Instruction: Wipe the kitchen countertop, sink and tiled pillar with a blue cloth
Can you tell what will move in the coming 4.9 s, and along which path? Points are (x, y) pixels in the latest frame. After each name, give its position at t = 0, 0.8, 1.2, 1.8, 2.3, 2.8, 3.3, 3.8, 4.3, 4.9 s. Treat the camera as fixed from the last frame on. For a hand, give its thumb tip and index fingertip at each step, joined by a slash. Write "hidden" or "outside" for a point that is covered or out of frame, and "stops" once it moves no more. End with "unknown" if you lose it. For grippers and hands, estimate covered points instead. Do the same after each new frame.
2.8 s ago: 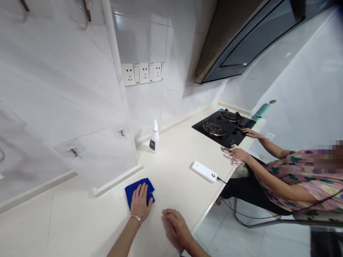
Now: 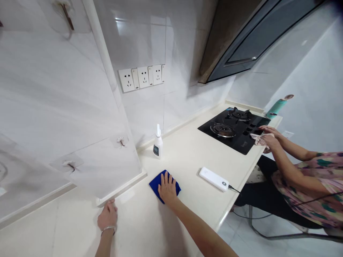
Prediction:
blue cloth: (165, 186) (149, 161) (147, 159) (163, 188) (147, 173) (140, 157) (146, 157) (155, 171) (162, 198) (161, 181)
right hand: (161, 185)/(162, 174) (145, 160)/(143, 154) (142, 158)/(139, 154) (155, 197)/(154, 184) (146, 167)/(143, 162) (135, 153)/(133, 152) (141, 157)/(140, 153) (148, 172)/(146, 167) (157, 204)/(152, 195) (153, 186)/(150, 176)

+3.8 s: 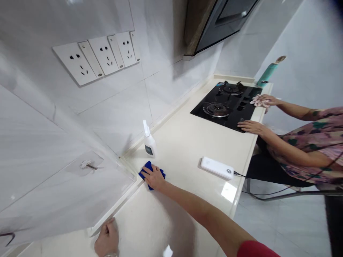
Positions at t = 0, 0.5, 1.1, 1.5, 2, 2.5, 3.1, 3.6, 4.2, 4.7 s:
blue cloth: (152, 175) (165, 207) (161, 186) (166, 204) (144, 207) (142, 228) (129, 236) (127, 236) (111, 247) (150, 194)
left hand: (109, 223)/(112, 220) (110, 218)/(111, 218) (110, 221)/(114, 219) (110, 221)/(114, 218) (111, 223)/(116, 219) (128, 220)/(126, 223) (123, 218)/(124, 209) (141, 232)/(129, 217) (127, 234)/(113, 226) (166, 192)/(152, 181)
right hand: (145, 178)/(141, 172) (161, 217)/(154, 206) (153, 194)/(148, 183) (161, 214)/(154, 202) (135, 213)/(132, 199) (190, 224)/(183, 222) (203, 239)/(194, 235) stops

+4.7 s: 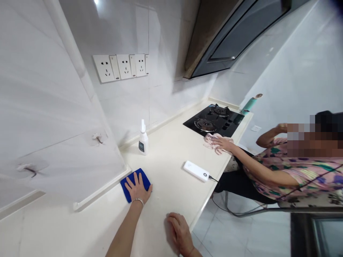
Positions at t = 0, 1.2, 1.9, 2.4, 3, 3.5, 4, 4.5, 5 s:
blue cloth: (135, 184) (149, 238) (103, 213) outside (149, 196) (149, 203) (151, 227) (151, 225) (170, 209)
left hand: (150, 185)/(139, 174) (161, 237)/(162, 218) (114, 206)/(110, 194) (90, 234)/(72, 232) (161, 199)/(157, 184) (161, 205)/(157, 191) (136, 230)/(138, 218) (110, 252)/(113, 237) (109, 255)/(111, 241)
right hand: (174, 227)/(166, 221) (174, 224)/(168, 220) (174, 226)/(168, 222) (174, 227)/(168, 223) (174, 226)/(168, 222) (174, 225)/(168, 222) (174, 220)/(168, 217) (159, 215)/(160, 213) (162, 210)/(160, 203)

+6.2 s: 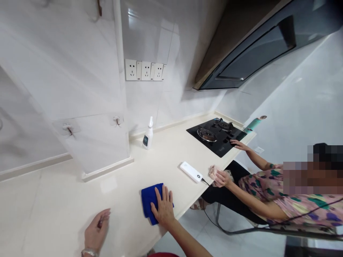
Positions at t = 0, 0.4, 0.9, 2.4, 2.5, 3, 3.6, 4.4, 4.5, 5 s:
left hand: (107, 219)/(107, 212) (108, 215)/(109, 210) (137, 210)/(139, 206) (173, 217)/(170, 224) (182, 221)/(176, 235) (168, 208)/(171, 202) (168, 210)/(170, 207) (171, 227)/(168, 232) (170, 232)/(166, 237) (153, 224)/(156, 230)
right hand: (153, 204)/(156, 188) (153, 203)/(156, 187) (155, 209)/(150, 195) (176, 210)/(172, 195) (185, 210)/(180, 195) (177, 213)/(171, 199) (174, 215)/(167, 201) (180, 213)/(171, 201) (181, 211)/(174, 198) (166, 211)/(163, 196)

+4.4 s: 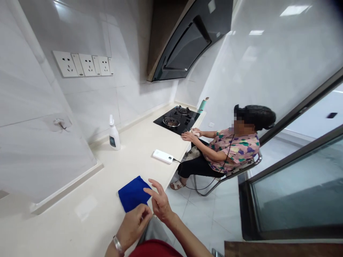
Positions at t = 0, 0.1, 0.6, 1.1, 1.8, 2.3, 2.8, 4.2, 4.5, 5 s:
blue cloth: (135, 194) (135, 194) (133, 196) (135, 194) (112, 175) (116, 210) (155, 193) (108, 201) (107, 211) (106, 209)
left hand: (150, 213)/(149, 219) (152, 218)/(150, 226) (135, 220)/(140, 224) (87, 216)/(88, 224) (72, 230)/(77, 234) (73, 228)/(78, 229) (73, 227)/(77, 229) (73, 228)/(78, 230) (70, 225)/(77, 226) (120, 206)/(117, 194)
right hand: (156, 197)/(145, 190) (157, 195)/(147, 186) (146, 203)/(139, 190) (131, 204)/(132, 187) (106, 182)/(112, 168) (114, 232)/(112, 207) (160, 202)/(156, 190) (97, 212)/(101, 191) (132, 197)/(128, 189) (158, 186)/(153, 181)

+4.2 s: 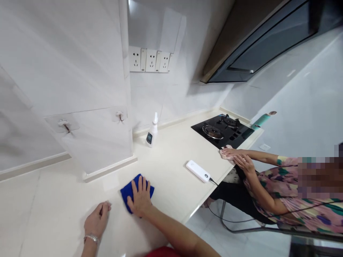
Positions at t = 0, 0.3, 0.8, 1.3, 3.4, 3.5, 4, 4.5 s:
blue cloth: (136, 193) (134, 202) (133, 199) (66, 214) (66, 197) (70, 204) (122, 208) (140, 228)
left hand: (106, 204)/(109, 207) (106, 202)/(109, 203) (146, 202)/(144, 189) (85, 201)/(78, 193) (77, 191)/(76, 182) (81, 198)/(79, 189) (133, 208)/(133, 197) (151, 234)/(154, 219)
right hand: (126, 199)/(132, 181) (159, 200)/(156, 189) (187, 199)/(181, 191) (188, 195)/(184, 193) (187, 196)/(186, 193) (188, 195)/(186, 193) (189, 194)/(186, 192) (190, 195)/(187, 192)

